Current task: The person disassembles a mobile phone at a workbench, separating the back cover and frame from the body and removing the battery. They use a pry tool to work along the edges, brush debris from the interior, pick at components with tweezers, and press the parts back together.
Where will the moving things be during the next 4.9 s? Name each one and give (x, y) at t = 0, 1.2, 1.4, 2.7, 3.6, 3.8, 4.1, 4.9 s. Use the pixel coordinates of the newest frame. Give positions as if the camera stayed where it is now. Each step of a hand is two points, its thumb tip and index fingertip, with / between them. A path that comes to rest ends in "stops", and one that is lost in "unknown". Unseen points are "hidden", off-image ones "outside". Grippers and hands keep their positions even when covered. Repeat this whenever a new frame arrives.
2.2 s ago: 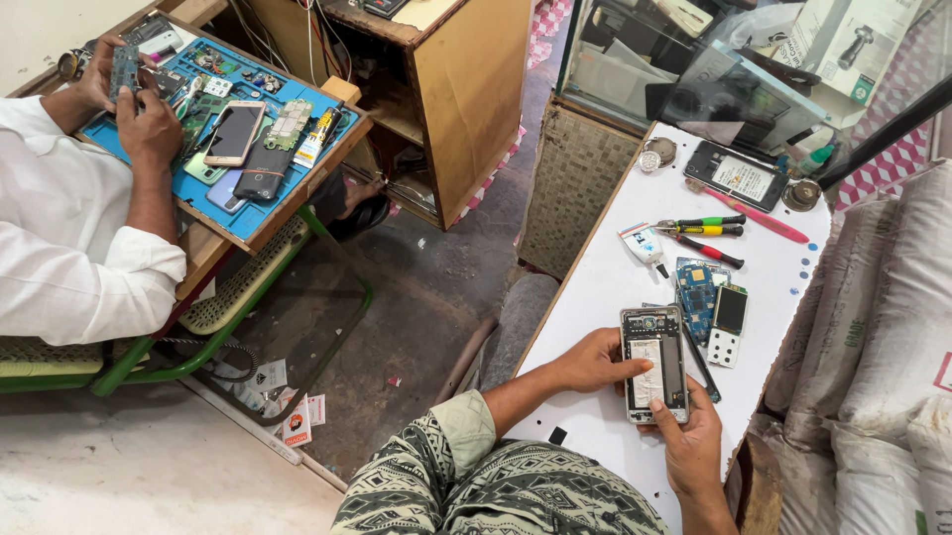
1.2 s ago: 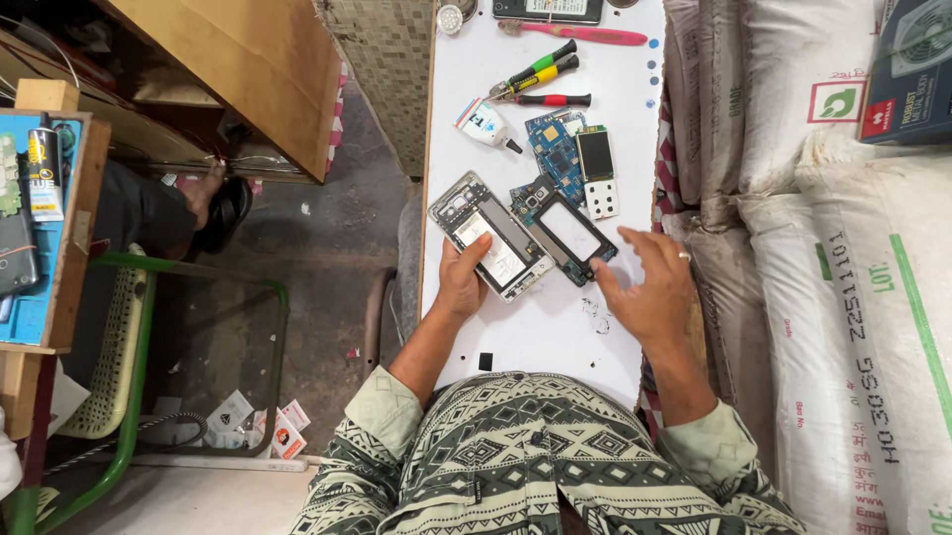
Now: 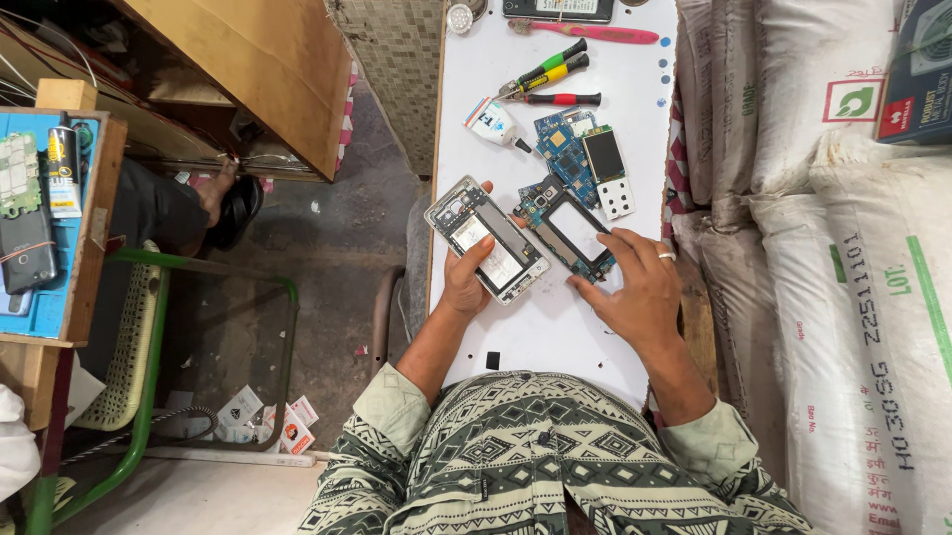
black phone back frame with rectangular opening: (568, 229) (543, 263) (539, 263) (569, 287) (597, 275) (596, 274) (597, 265) (592, 263)
left hand: (490, 238)/(487, 192) (519, 271)/(511, 188) (519, 269)/(512, 189) (453, 231)/(528, 194) (448, 210)/(530, 209) (448, 211)/(528, 210) (442, 197)/(519, 189) (434, 200)/(519, 181)
right hand: (573, 281)/(601, 238) (569, 311)/(594, 257) (564, 315)/(596, 240) (636, 279)/(562, 287) (665, 290)/(579, 280) (661, 288)/(577, 277) (653, 278)/(577, 264) (647, 280)/(572, 257)

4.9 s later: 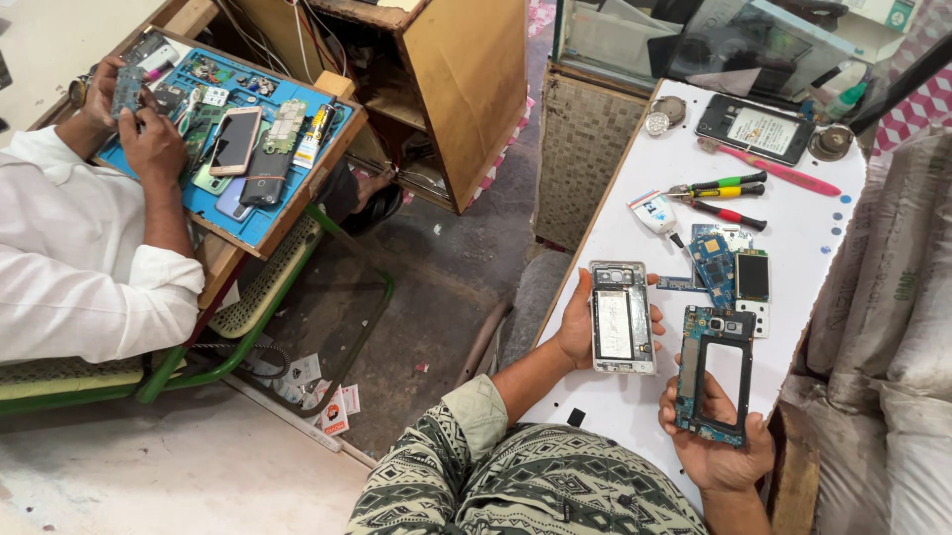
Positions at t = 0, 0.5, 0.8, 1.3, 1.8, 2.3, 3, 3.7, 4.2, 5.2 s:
silver phone body with white-labelled battery: (622, 317) (630, 335) (628, 338) (627, 337) (629, 338) (624, 334) stops
black phone back frame with rectangular opening: (716, 374) (698, 365) (703, 370) (705, 370) (708, 375) (671, 342) (627, 327) stops
left hand: (577, 264)/(658, 276) (604, 295)/(658, 291) (629, 341)/(657, 293) (638, 336)/(652, 289) (638, 337)/(653, 291) (618, 308)/(652, 302) (574, 297)/(653, 316) (614, 309)/(639, 280) (609, 302)/(629, 274) (597, 297)/(634, 278)
right hand: (762, 417)/(682, 365) (720, 414)/(691, 364) (730, 418)/(690, 366) (734, 419)/(691, 366) (730, 427)/(695, 368) (652, 395)/(686, 348) (612, 374)/(670, 327) (606, 381)/(665, 332) (643, 383)/(668, 342) (627, 385)/(661, 336)

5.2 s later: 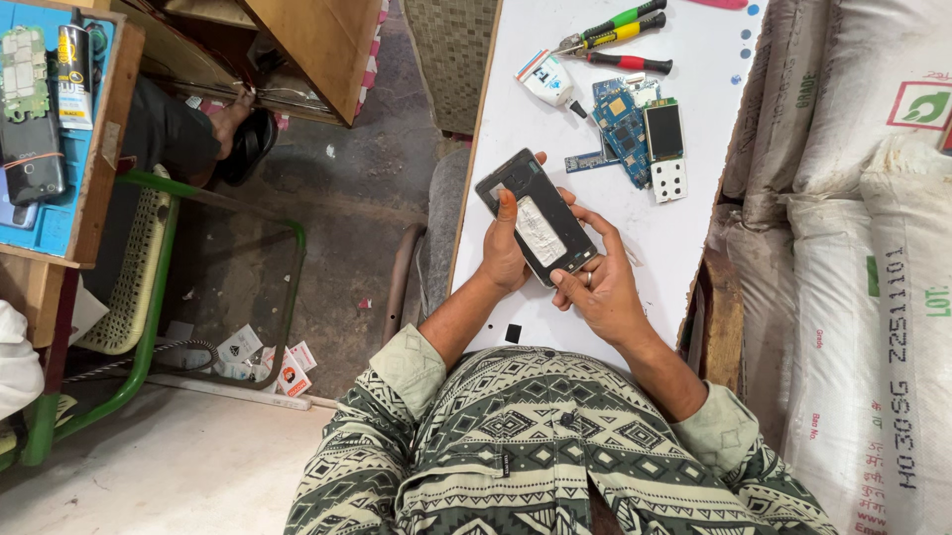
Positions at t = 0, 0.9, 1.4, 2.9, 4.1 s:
left hand: (502, 191)/(539, 155) (546, 206)/(553, 168) (528, 194)/(552, 165) (480, 156)/(575, 156) (486, 167)/(586, 182)
right hand: (554, 274)/(580, 213) (595, 250)/(580, 229) (587, 258)/(585, 227) (547, 294)/(525, 167) (554, 280)/(551, 165)

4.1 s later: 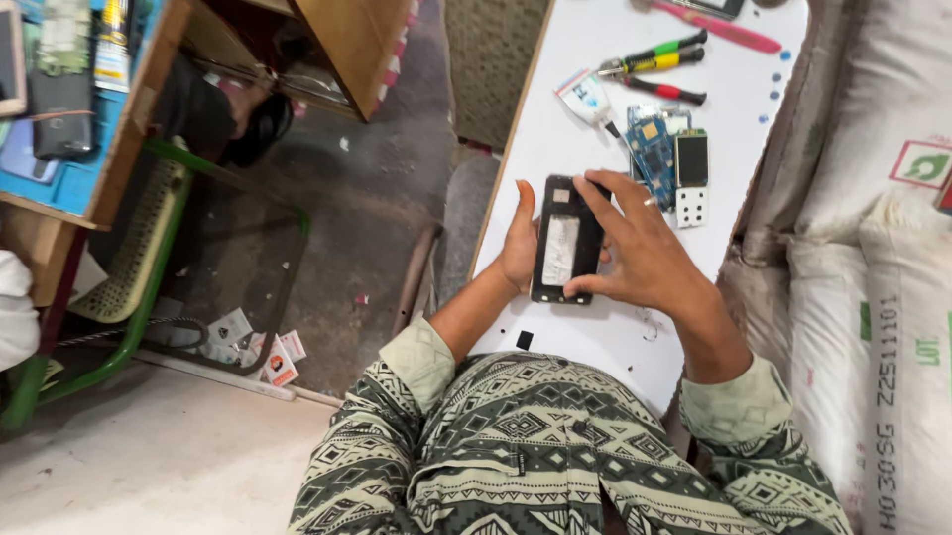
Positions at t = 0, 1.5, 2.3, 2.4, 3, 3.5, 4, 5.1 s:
silver phone body with white-labelled battery: (568, 241) (572, 253) (588, 282) (592, 279) (592, 293) (594, 287) (592, 276) (578, 299)
black phone back frame with rectangular opening: (570, 239) (574, 252) (588, 282) (592, 279) (593, 296) (596, 289) (592, 278) (578, 299)
left hand: (512, 177)/(607, 203) (565, 216)/(594, 219) (599, 260)/(598, 272) (599, 263)/(598, 266) (592, 288)/(583, 286) (588, 285)/(581, 282) (571, 283)/(567, 261) (567, 305)/(562, 300)
right hand: (569, 294)/(581, 182) (573, 274)/(601, 201) (605, 234)/(609, 240) (616, 232)/(617, 236) (601, 281)/(601, 273) (602, 271)/(605, 266) (621, 245)/(618, 241) (597, 269)/(595, 268)

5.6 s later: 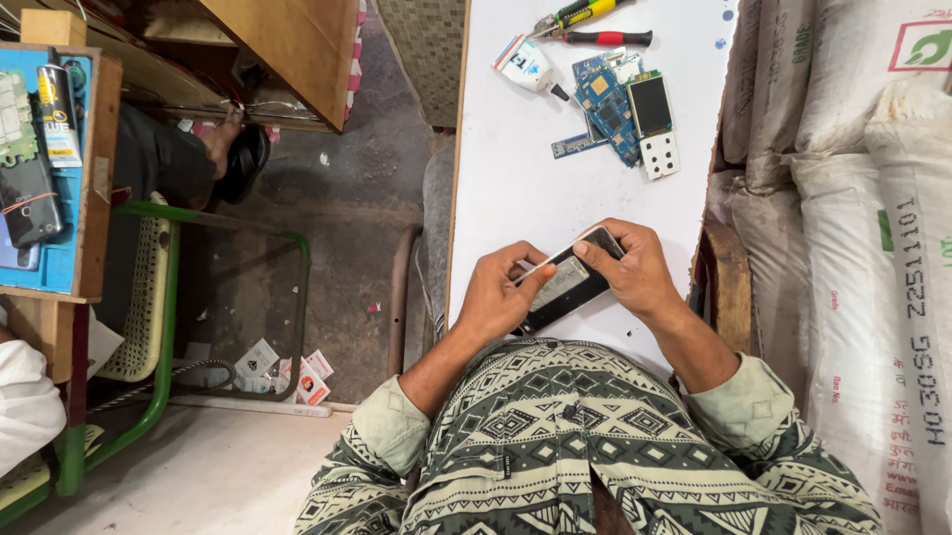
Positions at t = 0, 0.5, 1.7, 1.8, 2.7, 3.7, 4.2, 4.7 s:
silver phone body with white-labelled battery: (565, 281) (565, 278) (572, 273) (573, 274) (563, 289) (548, 259) (558, 265) (571, 267)
black phone back frame with rectangular opening: (565, 281) (565, 278) (572, 273) (573, 274) (563, 289) (548, 259) (558, 265) (571, 267)
left hand: (553, 270)/(549, 272) (547, 264)/(544, 268) (554, 246)/(560, 244) (553, 247)/(559, 247) (559, 254)/(559, 253) (520, 215)/(524, 214) (542, 236)/(541, 236) (554, 240)/(548, 244)
right hand: (577, 248)/(576, 252) (592, 230)/(586, 237) (590, 236)/(581, 220) (585, 242)/(578, 221) (564, 242)/(565, 239) (561, 257)/(573, 204) (551, 260)/(560, 226) (563, 236)/(563, 210)

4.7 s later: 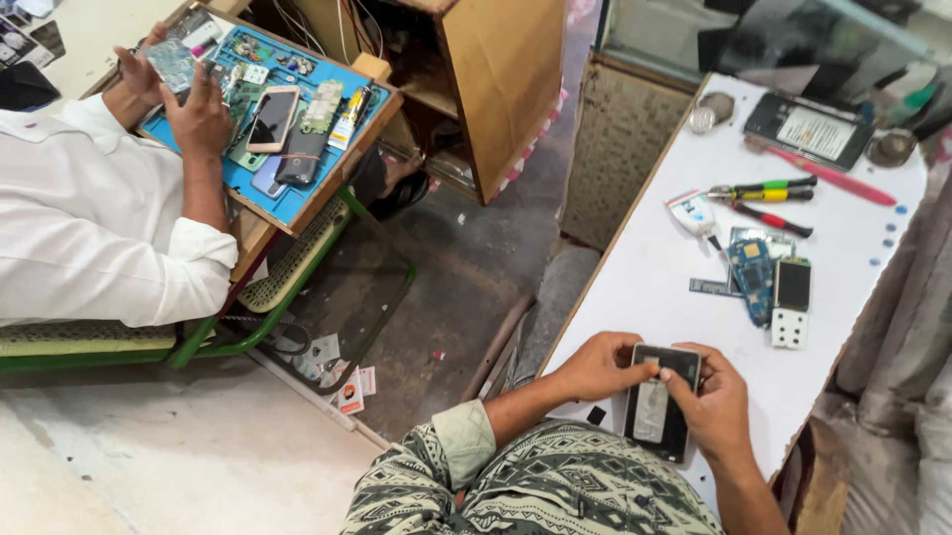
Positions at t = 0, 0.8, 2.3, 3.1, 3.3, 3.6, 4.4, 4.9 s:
silver phone body with white-labelled battery: (662, 403) (670, 390) (672, 393) (680, 345) (678, 355) (672, 374) (651, 364) (649, 357)
black phone back frame with rectangular opening: (662, 403) (670, 390) (672, 393) (680, 345) (678, 355) (672, 374) (651, 364) (649, 357)
left hand: (656, 370)/(648, 373) (660, 357)/(668, 338) (653, 361)/(665, 340) (653, 312)/(650, 281) (648, 327)/(648, 293) (649, 351)/(657, 321) (618, 346)/(620, 319) (616, 339)/(621, 318)
right hand: (666, 371)/(673, 349) (674, 365)/(689, 332) (674, 364)/(686, 340) (697, 380)/(685, 363) (719, 376)/(703, 363) (718, 391)/(706, 380) (710, 397)/(706, 387) (729, 399)/(709, 375)

